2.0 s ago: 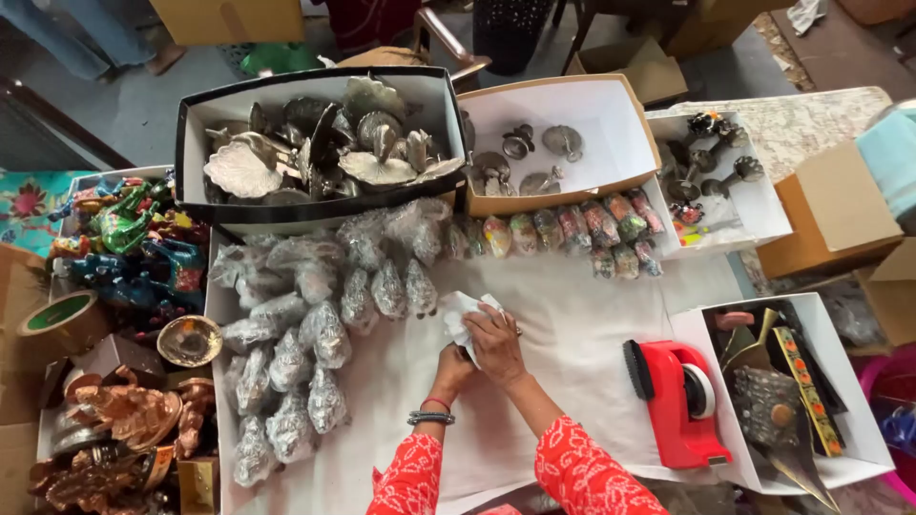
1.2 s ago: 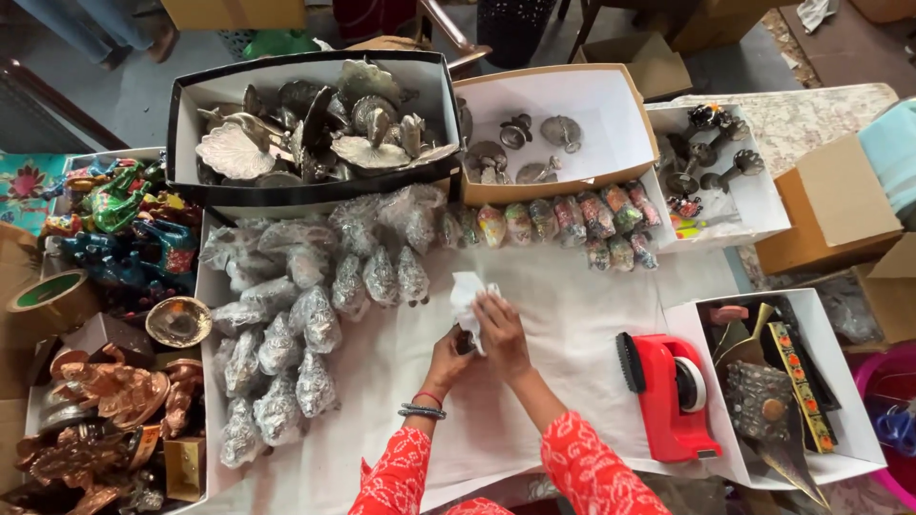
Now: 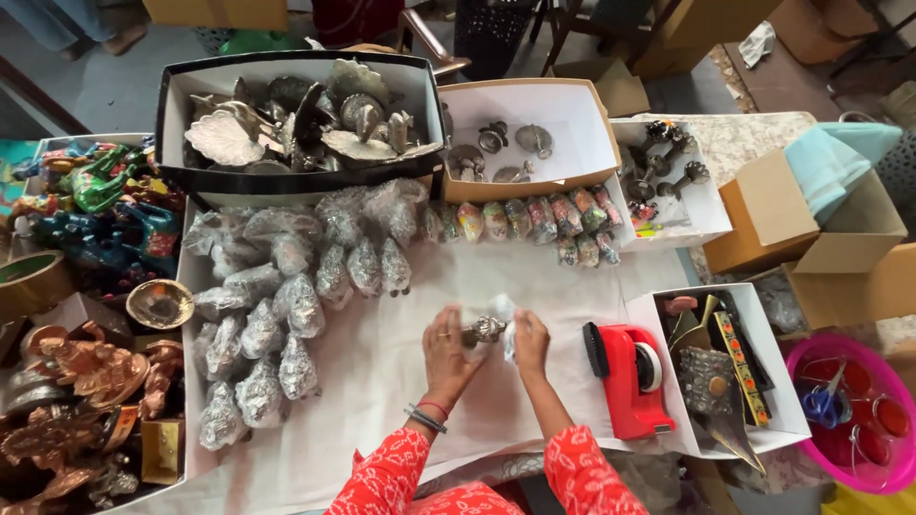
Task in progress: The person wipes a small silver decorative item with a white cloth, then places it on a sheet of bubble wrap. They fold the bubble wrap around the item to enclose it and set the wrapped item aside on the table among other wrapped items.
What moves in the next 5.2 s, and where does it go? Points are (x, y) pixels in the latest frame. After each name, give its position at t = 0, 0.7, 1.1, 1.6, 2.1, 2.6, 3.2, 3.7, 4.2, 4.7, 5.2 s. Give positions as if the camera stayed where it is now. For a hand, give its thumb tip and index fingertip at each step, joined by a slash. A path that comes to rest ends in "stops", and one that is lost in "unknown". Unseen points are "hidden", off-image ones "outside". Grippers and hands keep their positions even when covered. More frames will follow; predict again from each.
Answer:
small silver animal figurine: (484, 330) (482, 333) (475, 333) (483, 324) (487, 323) (485, 325) (477, 335) (485, 324) (470, 335) (462, 338) (451, 353)
white wiping cloth: (505, 319) (482, 312) (485, 311) (499, 318) (492, 371) (488, 347) (485, 313) (500, 324) (490, 352) (501, 332) (458, 325)
left hand: (486, 348)/(454, 306) (465, 338)/(469, 330) (470, 340)/(469, 332) (470, 339)/(469, 333) (466, 341)/(471, 331) (467, 341)/(469, 332) (467, 343)/(471, 331) (472, 339)/(473, 332) (466, 334)/(473, 333) (436, 331)/(462, 330) (470, 354)/(462, 336)
right hand: (516, 310)/(516, 312) (488, 304)/(492, 309) (490, 336)/(486, 320) (498, 299)/(498, 311) (500, 358)/(497, 351) (497, 338)/(494, 325) (483, 317)/(486, 309) (499, 302)/(499, 312) (488, 338)/(501, 340) (492, 342)/(510, 321) (464, 345)/(458, 323)

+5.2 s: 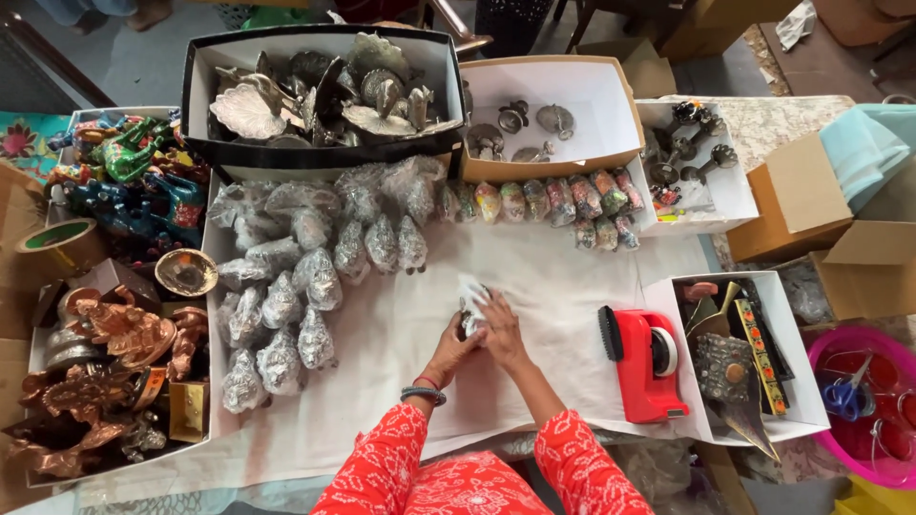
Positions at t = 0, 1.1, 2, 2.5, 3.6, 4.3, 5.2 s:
small silver animal figurine: (467, 328) (503, 302) (511, 316) (516, 314) (515, 286) (506, 305) (499, 290)
white wiping cloth: (474, 300) (513, 293) (518, 293) (535, 311) (567, 274) (514, 273) (521, 280)
left hand: (486, 328)/(478, 311) (511, 318)/(497, 295) (524, 325)/(514, 305) (526, 328)/(517, 303) (519, 308)/(511, 278) (519, 317)/(512, 291) (505, 301)/(497, 282)
right hand: (480, 321)/(474, 298) (523, 296)/(515, 281) (515, 277)/(523, 279) (534, 303)/(534, 288) (590, 260)/(581, 256) (514, 284)/(522, 266) (525, 302)/(520, 272)

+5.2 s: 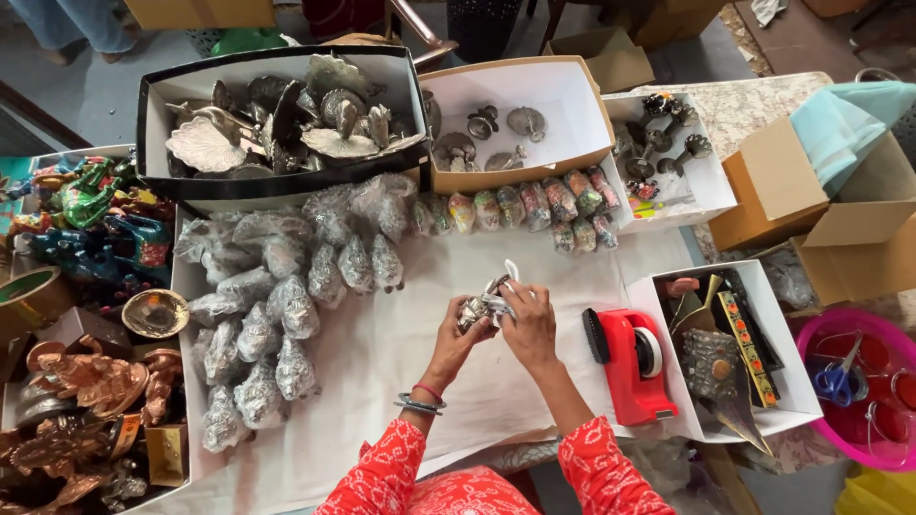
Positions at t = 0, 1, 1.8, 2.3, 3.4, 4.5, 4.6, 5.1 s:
small silver animal figurine: (479, 308) (481, 306) (478, 302) (463, 295) (459, 293) (494, 299) (495, 300) (475, 291)
white wiping cloth: (501, 296) (522, 289) (523, 300) (525, 310) (478, 304) (526, 339) (526, 336) (572, 303)
left hand: (486, 319)/(478, 300) (465, 301)/(477, 296) (474, 302)/(472, 291) (453, 299)/(455, 298) (467, 304)/(458, 291) (477, 309)/(466, 272) (489, 312)/(492, 296) (465, 292)/(471, 297)
right hand: (507, 318)/(500, 289) (521, 287)/(515, 282) (516, 292)/(516, 287) (515, 313)/(517, 309) (485, 322)/(487, 299) (532, 309)/(516, 308) (531, 307)/(516, 307) (553, 309)/(563, 304)

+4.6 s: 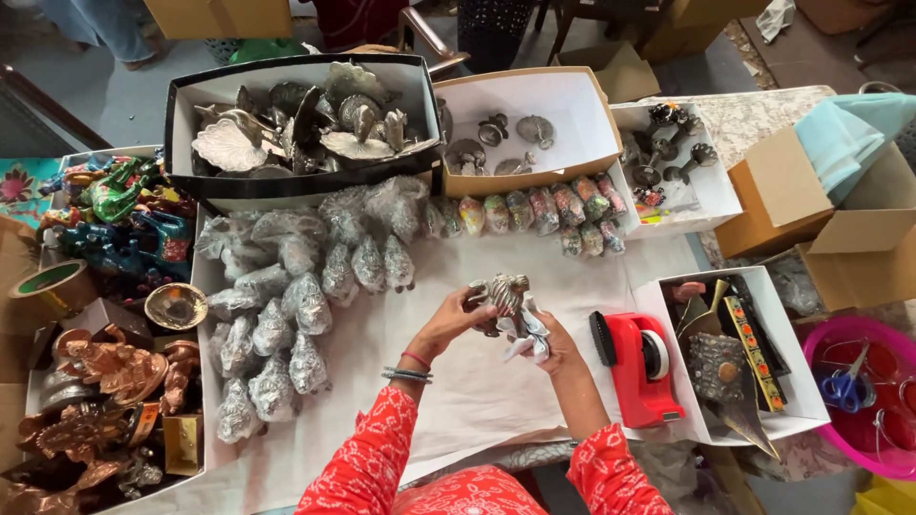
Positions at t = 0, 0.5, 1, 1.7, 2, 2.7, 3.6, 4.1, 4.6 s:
small silver animal figurine: (499, 299) (481, 289) (486, 294) (475, 298) (464, 302) (463, 301) (481, 302) (483, 296) (498, 277)
white wiping cloth: (530, 335) (575, 302) (508, 310) (519, 280) (479, 294) (491, 311) (516, 269) (501, 296) (494, 297)
left hand: (494, 309)/(497, 295) (470, 290)/(476, 295) (481, 307)/(482, 292) (455, 286)/(470, 293) (453, 294)/(469, 300) (443, 295)/(459, 296) (471, 278)/(490, 295) (461, 285)/(481, 289) (467, 274)/(488, 282)
right hand: (535, 307)/(520, 307) (556, 308)/(566, 303) (506, 322)/(518, 314) (514, 286)/(527, 277) (482, 316)/(473, 292) (493, 325)/(490, 307) (511, 286)/(507, 274) (501, 305)/(507, 298) (494, 310)/(508, 289)

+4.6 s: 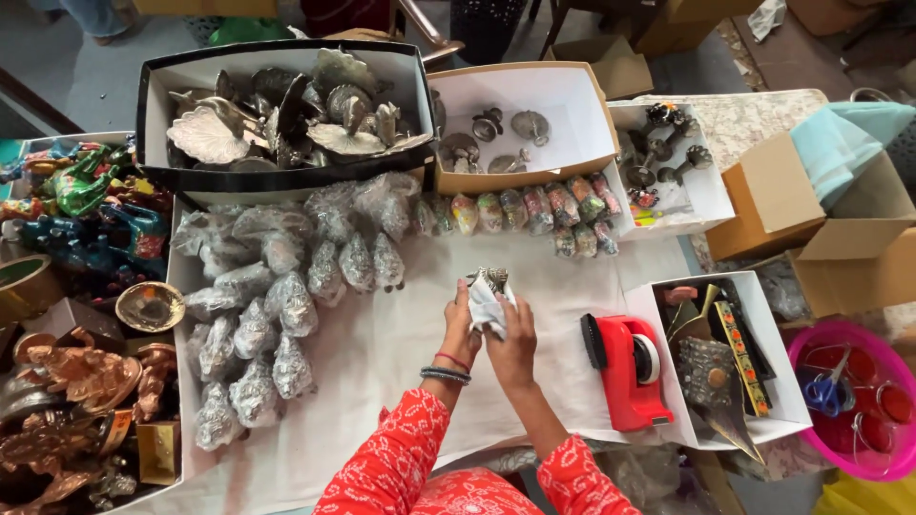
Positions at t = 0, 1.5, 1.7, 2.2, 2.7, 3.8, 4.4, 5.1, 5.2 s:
small silver animal figurine: (491, 282) (489, 302) (476, 300) (479, 299) (479, 299) (469, 305) (479, 314) hidden hidden
white wiping cloth: (488, 305) (509, 341) (533, 333) (502, 334) (504, 320) (494, 299) (498, 297) (478, 303) (482, 299)
left hand: (460, 279)/(481, 287) (489, 288)/(492, 277) (458, 277)/(472, 271) (504, 311)/(489, 283) (482, 300)/(488, 284) (480, 306)/(481, 285) (499, 332)/(492, 289) (485, 318)/(478, 292) (488, 327)/(481, 295)
right hand: (488, 319)/(503, 297) (497, 332)/(501, 336) (536, 326)/(535, 321) (490, 335)/(492, 330) (500, 318)/(495, 320) (497, 317)/(509, 298) (502, 315)/(498, 299) (473, 337)/(461, 325) (481, 328)/(467, 320)

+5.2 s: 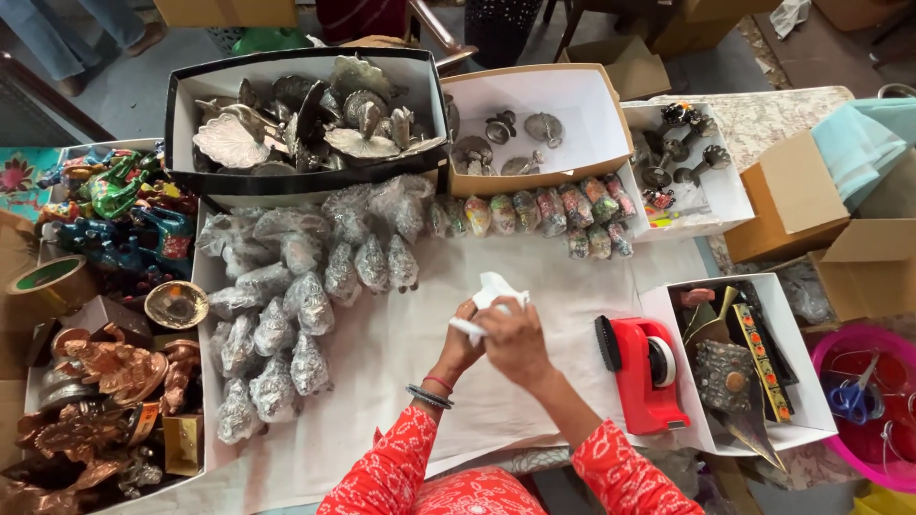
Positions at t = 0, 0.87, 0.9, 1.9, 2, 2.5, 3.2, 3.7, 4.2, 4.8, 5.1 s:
small silver animal figurine: hidden (482, 313) (483, 313) (479, 322) (481, 320) (487, 329) (481, 316) (473, 293) (475, 295) (488, 302) (488, 302)
white wiping cloth: (491, 302) (512, 296) (514, 298) (543, 325) (549, 320) (524, 302) (503, 350) (534, 373) (564, 331) (594, 368) (607, 371)
left hand: (497, 330)/(490, 298) (488, 333)/(493, 290) (488, 333)/(494, 292) (479, 335)/(484, 299) (479, 335)/(484, 299) (503, 341)/(497, 323) (494, 329)/(483, 306) (484, 305)/(468, 285) (480, 314)/(466, 277) (485, 388)/(471, 351) (487, 390)/(477, 358)
right hand: (490, 331)/(476, 323) (508, 315)/(514, 293) (509, 315)/(516, 293) (538, 339)/(545, 325) (543, 325)/(542, 322) (513, 315)/(513, 309) (502, 352)/(502, 342) (531, 375)/(535, 365) (551, 341)/(570, 315) (591, 392)/(601, 375) (606, 409)/(627, 384)

